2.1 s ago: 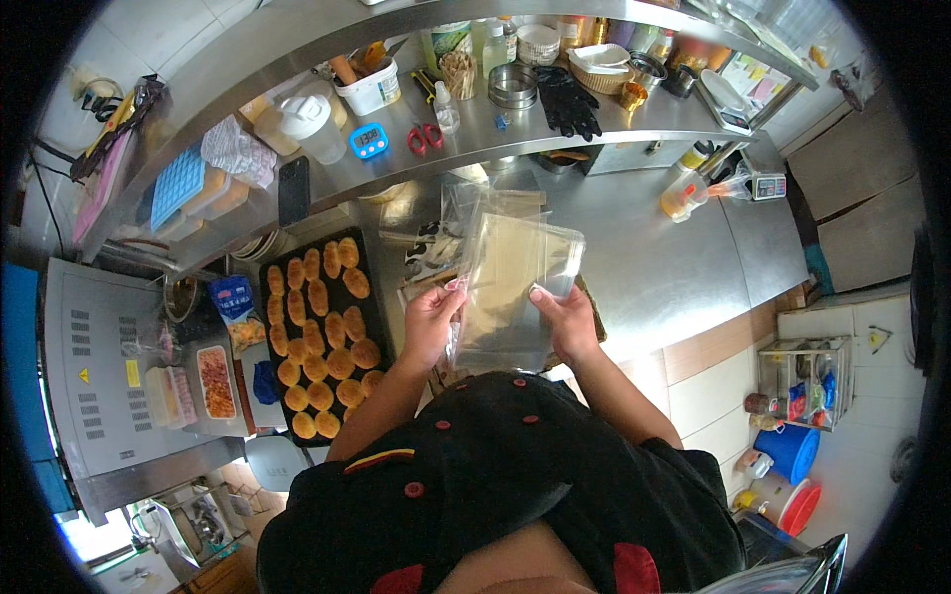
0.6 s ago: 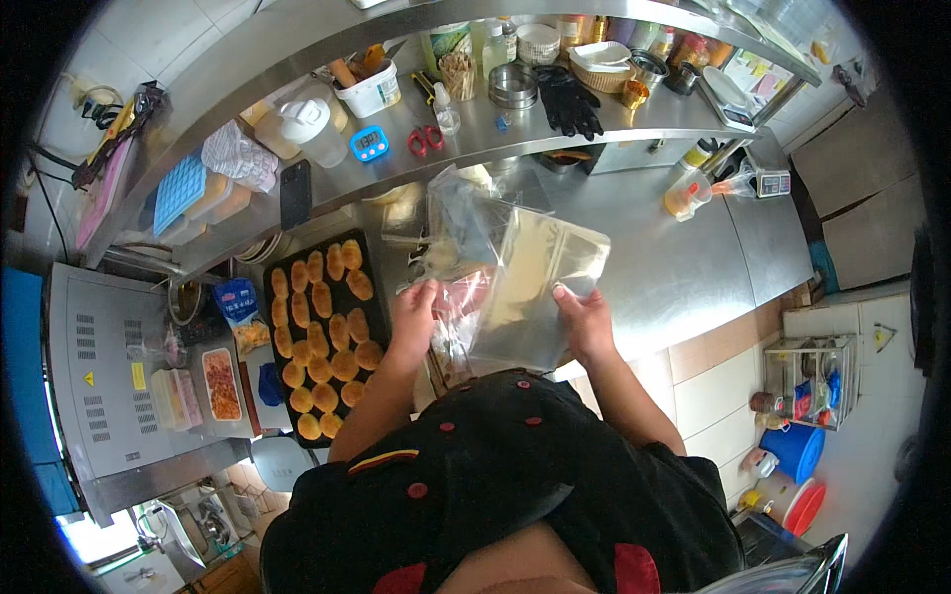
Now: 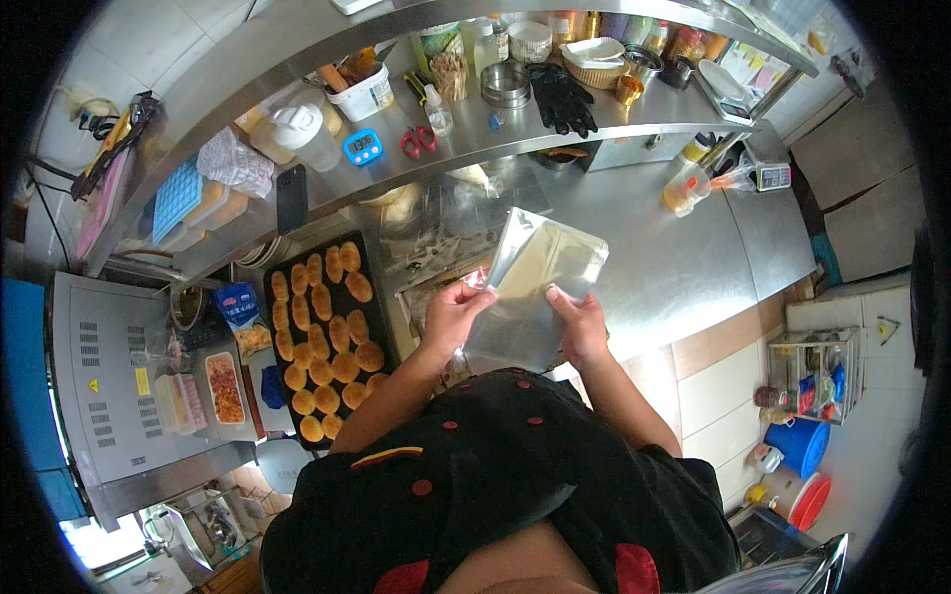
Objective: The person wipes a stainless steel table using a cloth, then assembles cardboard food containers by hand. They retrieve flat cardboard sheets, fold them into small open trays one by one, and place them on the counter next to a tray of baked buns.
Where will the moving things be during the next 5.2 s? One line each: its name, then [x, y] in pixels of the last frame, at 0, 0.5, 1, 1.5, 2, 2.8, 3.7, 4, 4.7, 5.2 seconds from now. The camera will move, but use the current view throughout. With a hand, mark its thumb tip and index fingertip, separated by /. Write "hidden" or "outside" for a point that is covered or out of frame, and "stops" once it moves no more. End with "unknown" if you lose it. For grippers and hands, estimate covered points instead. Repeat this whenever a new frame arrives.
pack of clear plastic bags: [532, 290] [524, 293] [526, 294] [543, 296] [589, 284] [584, 289] [601, 304] [602, 290] [483, 287] [485, 280]
clear plastic bag: hidden hidden hidden [488, 277] [477, 284] [475, 288] [473, 243] [461, 219] hidden hidden
left hand: [490, 294]/[487, 299] [468, 298]/[470, 304] [459, 293]/[467, 301] [438, 281]/[445, 287] [422, 275]/[427, 281] [414, 277]/[419, 284] [427, 254]/[438, 252] [445, 233]/[453, 239] [451, 306]/[460, 306] [435, 352]/[439, 345]
right hand: [553, 289]/[554, 277] [546, 291]/[546, 277] [549, 291]/[548, 278] [569, 290]/[568, 283] [615, 283]/[615, 275] [617, 293]/[618, 279] [635, 308]/[637, 295] [631, 292]/[633, 281] [504, 272]/[500, 253] [512, 273]/[514, 261]

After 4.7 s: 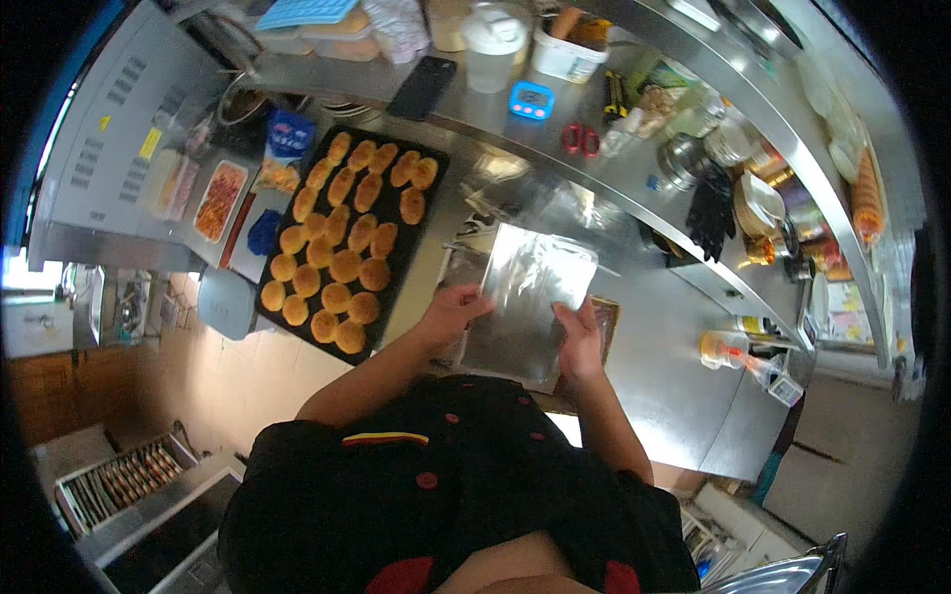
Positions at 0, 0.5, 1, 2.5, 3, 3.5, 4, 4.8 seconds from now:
pack of clear plastic bags: [529, 304] [536, 301] [497, 333] outside hidden hidden hidden hidden
green cardboard box: [528, 334] [528, 334] [524, 328] outside outside outside stops
left hand: [491, 298]/[496, 302] [446, 326]/[452, 321] [435, 354]/[430, 324] [144, 40]/[153, 6] outside [385, 363]/[390, 346] [347, 311]/[352, 298] [385, 484]/[385, 485]
right hand: [558, 308]/[564, 287] [564, 316]/[573, 307] [548, 349]/[558, 322] outside outside [511, 410]/[517, 406] [483, 358]/[485, 346] [442, 426]/[437, 406]

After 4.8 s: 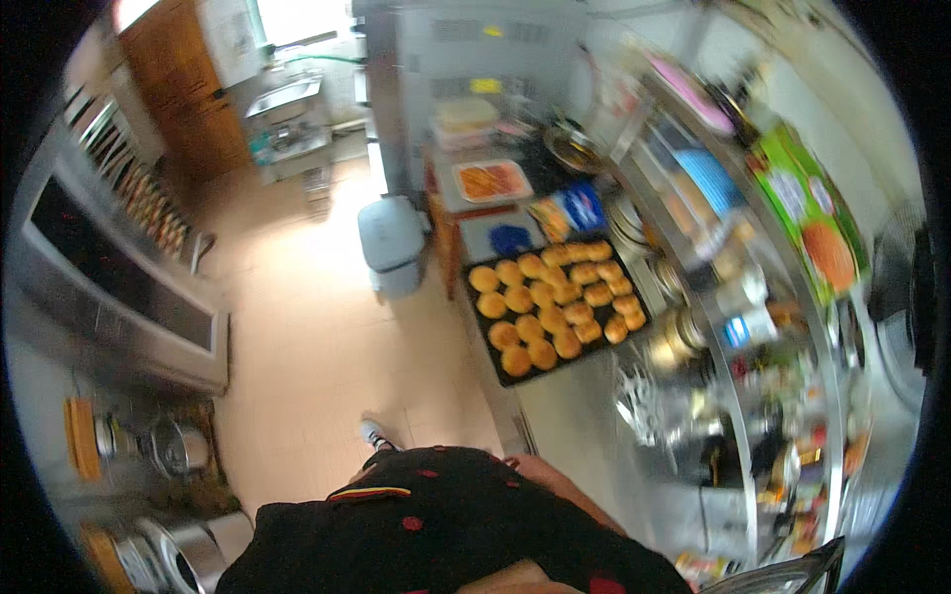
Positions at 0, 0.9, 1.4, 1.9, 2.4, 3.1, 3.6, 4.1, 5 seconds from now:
steel oven door: hidden [369, 41] [369, 41] [369, 41] [369, 41] [369, 41] [369, 41] [365, 30] [351, 48]
left hand: [359, 475]/[355, 476] [268, 435]/[272, 439] [238, 363]/[240, 367] [232, 329]/[234, 335] [217, 256]/[221, 260] [248, 203]/[251, 208] [277, 175]/[276, 178] [375, 22]/[377, 24] [352, 49]/[347, 54]
right hand: [499, 476]/[501, 461] [460, 414]/[463, 419] [372, 316]/[377, 317] [232, 129]/[231, 140] [137, 97]/[140, 93] [202, 59]/[201, 56] [252, 14]/[252, 16] [261, 15]/[263, 18] [289, 163]/[293, 171]

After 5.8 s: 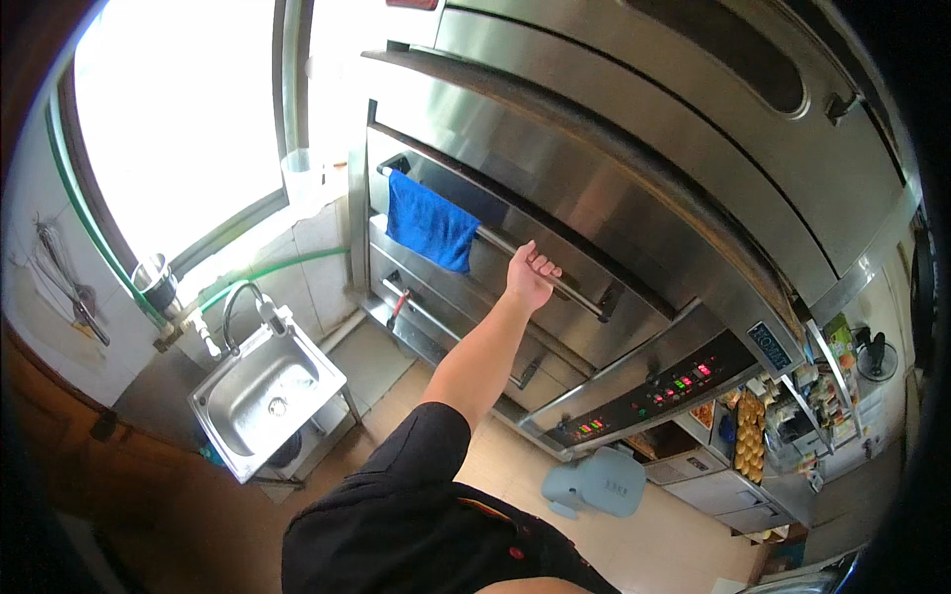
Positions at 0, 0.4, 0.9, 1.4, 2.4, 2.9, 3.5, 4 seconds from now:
steel oven door: [505, 252] [531, 263] [531, 263] [531, 263] hidden hidden hidden hidden
left hand: [532, 244]/[529, 259] [520, 277]/[527, 279] [637, 381]/[630, 394] [628, 365]/[626, 381] [685, 499]/[682, 498] [731, 516]/[725, 517] [767, 483]/[762, 484] [753, 510]/[747, 512]
right hand: [560, 527]/[561, 527] [552, 548]/[552, 548] [555, 593]/[550, 592] outside outside outside [762, 505]/[763, 500] [765, 455]/[762, 453]

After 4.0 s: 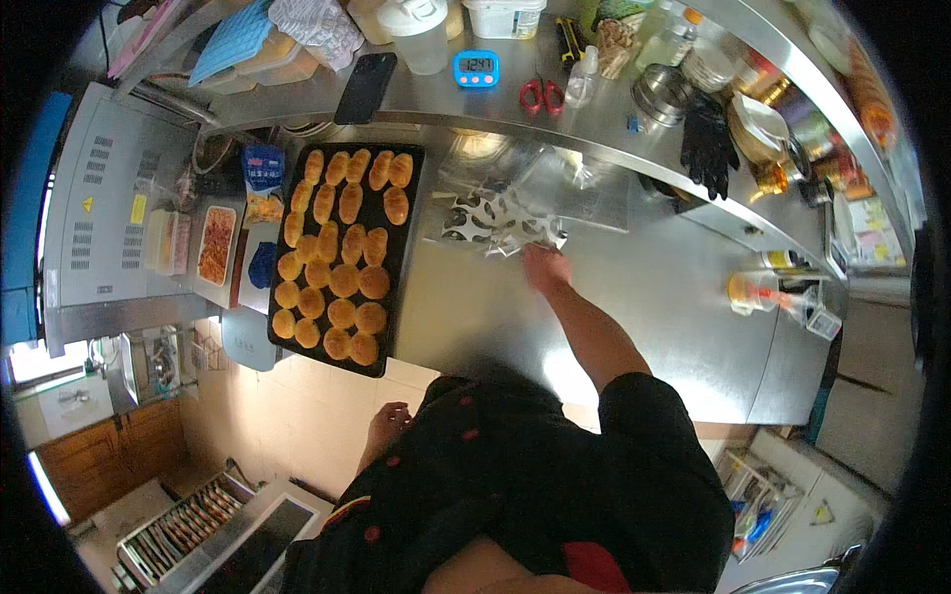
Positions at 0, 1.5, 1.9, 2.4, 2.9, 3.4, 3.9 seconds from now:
loose clear plastic bags: [557, 190] [544, 221] [672, 243] [659, 284] stops
clear plastic bag: hidden hidden [528, 215] [587, 237] [581, 217] [588, 251] [588, 251]
stack of flat cow-print cardboard trays: [502, 223] [500, 266] [512, 267] [500, 258] [498, 269] [477, 303] [469, 304]
cow-print cardboard tray: hidden hidden hidden hidden hidden [509, 248] [532, 248]
left hand: [405, 406]/[404, 404] [508, 300]/[511, 259] [511, 273]/[511, 230] [577, 306]/[587, 278] [491, 305]/[491, 264] [470, 324]/[479, 298] [442, 327]/[441, 301]
right hand: [531, 251]/[533, 244] [588, 235]/[581, 223] [669, 296]/[674, 275] [586, 271]/[583, 248] [573, 244]/[573, 221] [524, 271]/[526, 243] [511, 267]/[524, 252]

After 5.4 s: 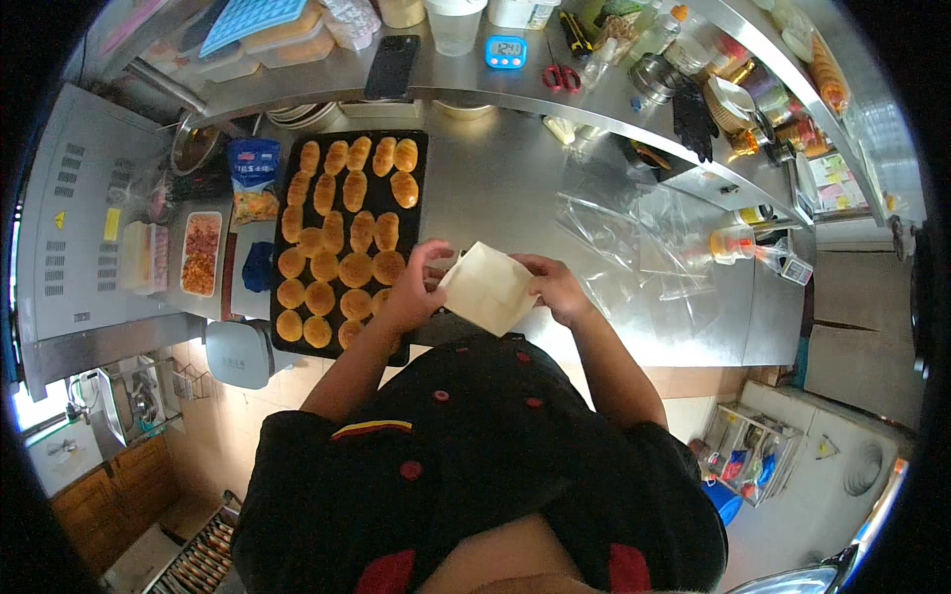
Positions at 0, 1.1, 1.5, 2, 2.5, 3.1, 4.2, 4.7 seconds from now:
cow-print cardboard tray: [487, 288] [520, 291] [508, 222] [501, 174] stops
cow-print cardboard tray: hidden hidden hidden hidden [483, 234] [506, 259] [493, 304] [504, 289]
left hand: [443, 289]/[452, 250] [505, 283]/[494, 274] [490, 220]/[477, 191] [435, 309]/[427, 299] [475, 246]/[479, 220] [498, 273]/[497, 236] [473, 302]/[468, 293] [485, 278]/[476, 271]
right hand: [523, 283]/[508, 262] [556, 294]/[543, 265] [529, 225]/[546, 199] [497, 313]/[491, 286] [494, 274]/[477, 268] [508, 274]/[484, 269] [528, 302]/[510, 270] [534, 297]/[525, 255]

